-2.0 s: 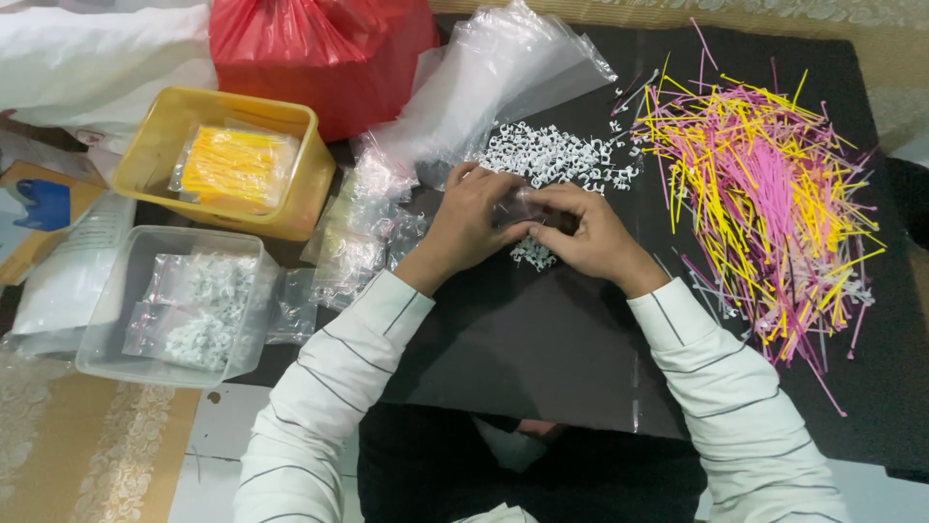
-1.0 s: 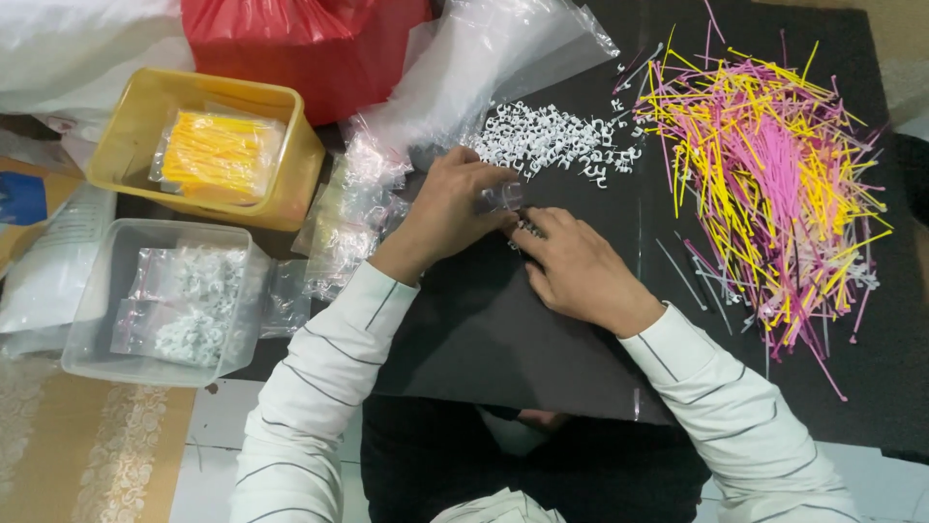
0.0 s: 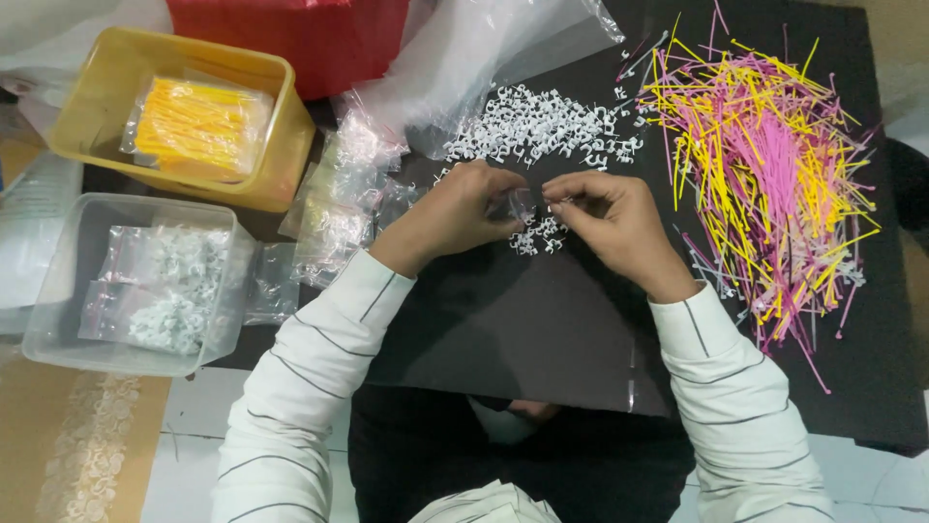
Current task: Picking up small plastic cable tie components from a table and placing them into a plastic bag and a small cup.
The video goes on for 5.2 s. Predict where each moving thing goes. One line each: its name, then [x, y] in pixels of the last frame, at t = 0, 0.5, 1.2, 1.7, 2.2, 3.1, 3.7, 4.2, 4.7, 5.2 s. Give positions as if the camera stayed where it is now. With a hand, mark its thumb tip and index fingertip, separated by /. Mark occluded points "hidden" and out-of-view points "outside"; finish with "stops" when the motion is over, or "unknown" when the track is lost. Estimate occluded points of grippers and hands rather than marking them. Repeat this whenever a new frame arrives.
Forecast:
small clear zip bag: [512, 206] [519, 209] [506, 184] [512, 191] [517, 197] [522, 206] [529, 212] [525, 197] [518, 190] [528, 198]
left hand: [524, 230]/[528, 188] [531, 232]/[535, 186] [516, 212]/[513, 170] [521, 218]/[521, 174] [524, 223]/[523, 182] [531, 230]/[534, 189] [542, 236]/[544, 190] [536, 226]/[538, 184] [531, 213]/[533, 172] [534, 222]/[537, 179]
right hand: [556, 209]/[545, 195] [542, 211]/[536, 196] [529, 222]/[526, 194] [538, 223]/[530, 210] [548, 244]/[530, 240] [560, 201]/[560, 180] [557, 207]/[544, 189] [588, 201]/[563, 185] [539, 238]/[538, 235] [562, 244]/[539, 233]

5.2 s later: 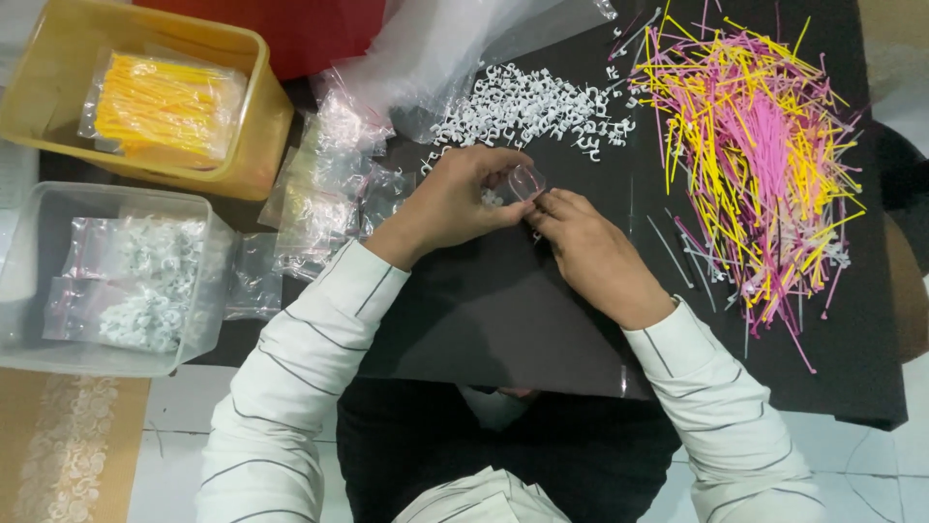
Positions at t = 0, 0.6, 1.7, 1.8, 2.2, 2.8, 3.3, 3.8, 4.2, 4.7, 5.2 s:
small bunch of white plastic clips: [537, 225] [537, 225] [532, 227] [533, 228] [535, 230] [538, 234] [552, 212] [556, 219] [560, 224] [564, 231] hidden
left hand: [525, 208]/[527, 163] [530, 216]/[532, 169] [527, 205]/[529, 159] [530, 207]/[529, 162] [527, 205]/[526, 161] [533, 210]/[535, 162] [535, 210]/[535, 163] [536, 218]/[537, 168] [545, 220]/[545, 170] stops
right hand: [552, 230]/[529, 218] [549, 210]/[540, 206] [515, 240]/[522, 208] [531, 222]/[527, 215] [548, 257]/[520, 231] [552, 234]/[539, 227] [566, 210]/[556, 198] [546, 187]/[534, 174] [526, 240]/[546, 183] [582, 255]/[565, 197] [559, 240]/[544, 239]

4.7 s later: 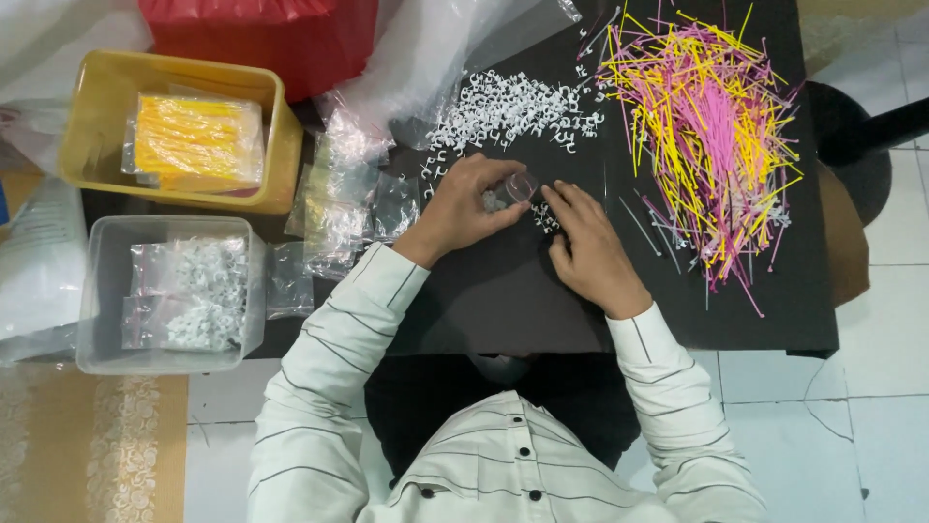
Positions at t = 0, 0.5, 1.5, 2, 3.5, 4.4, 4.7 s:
right hand: [560, 235]/[542, 188] [541, 224]/[528, 224] [531, 258]/[526, 208] [531, 244]/[526, 231] [544, 241]/[534, 239] [552, 173]/[541, 164] [544, 262]/[537, 205]

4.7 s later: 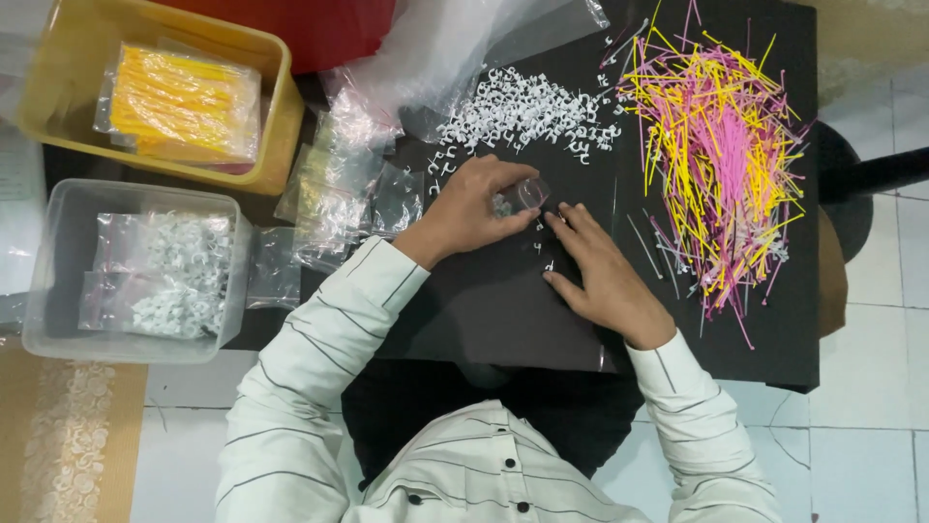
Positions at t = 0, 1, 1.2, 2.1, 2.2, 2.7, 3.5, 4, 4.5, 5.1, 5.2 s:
small clear zip bag: [521, 196] [522, 194] [523, 197] [515, 175] [514, 179] [518, 183] [521, 194] [537, 218] [530, 206] stops
left hand: [537, 212]/[536, 174] [537, 211]/[537, 171] [538, 213]/[539, 174] [528, 200]/[530, 155] [531, 201]/[530, 158] [534, 206]/[532, 162] [537, 214]/[541, 170] [539, 204]/[542, 190] [511, 188]/[506, 186] stops
right hand: [548, 271]/[547, 213] [557, 232]/[548, 223] [569, 215]/[566, 199] [541, 254]/[511, 214] [549, 262]/[526, 234] [548, 244]/[546, 235] [545, 195]/[538, 183] [557, 190]/[554, 181] [557, 205]/[552, 197] [531, 216]/[535, 199] [535, 208]/[557, 171]

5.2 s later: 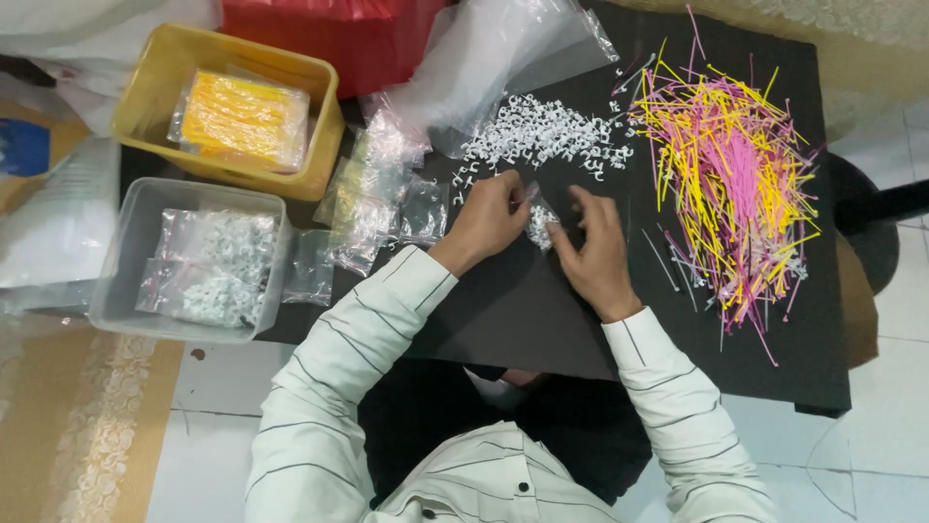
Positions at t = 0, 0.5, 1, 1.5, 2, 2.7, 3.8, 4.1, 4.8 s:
small clear zip bag: [541, 219] [530, 212] [283, 236] [250, 246] [219, 254] stops
small bunch of white plastic clips: hidden hidden hidden hidden hidden hidden hidden [481, 188] [506, 192]
left hand: [522, 203]/[520, 201] [507, 212]/[506, 206] [223, 246]/[206, 216] [285, 240]/[262, 223] [433, 230]/[432, 232] [393, 204]/[397, 201] [469, 175]/[473, 166] [478, 211]/[477, 186] [486, 194]/[496, 182]
right hand: [550, 223]/[571, 189] [541, 222]/[547, 216] [282, 255]/[286, 233] [379, 231]/[375, 215] [517, 198]/[515, 185] [400, 242]/[399, 244] [498, 187]/[489, 175] [525, 190]/[515, 179] [522, 189]/[515, 176]

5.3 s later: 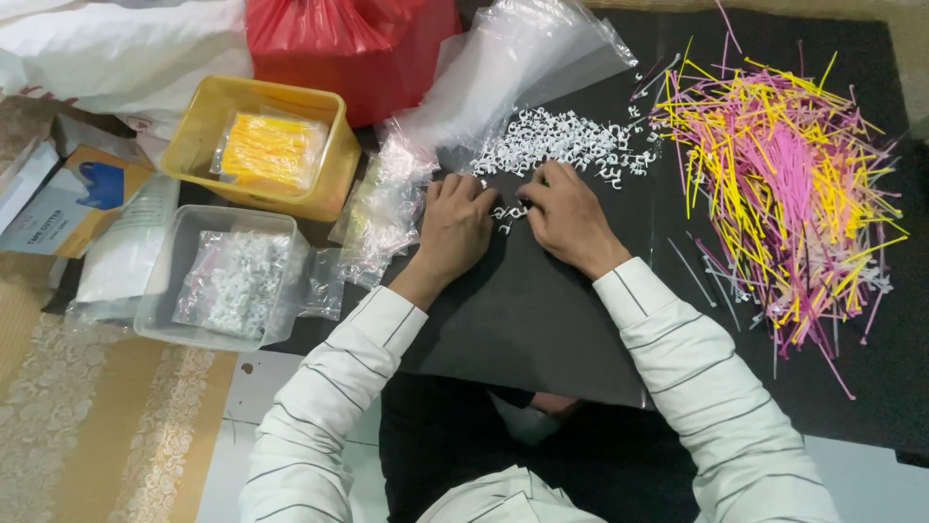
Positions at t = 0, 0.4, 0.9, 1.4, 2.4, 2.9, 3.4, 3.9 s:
small bunch of white plastic clips: [508, 215] [513, 218] [522, 222] [515, 221] [541, 219] [537, 220] [533, 217] [542, 217]
left hand: [481, 213]/[491, 196] [484, 216]/[497, 198] [499, 231]/[512, 212] [474, 194]/[483, 183] [520, 227]/[523, 214] [521, 234]/[529, 226] [518, 238]/[521, 231] [495, 217]/[503, 199]
right hand: [535, 204]/[522, 195] [532, 221]/[519, 200] [537, 225]/[527, 202] [525, 223]/[524, 207] [547, 229]/[541, 198] [546, 233]/[541, 224] [544, 237]/[540, 230] [562, 238]/[559, 196]

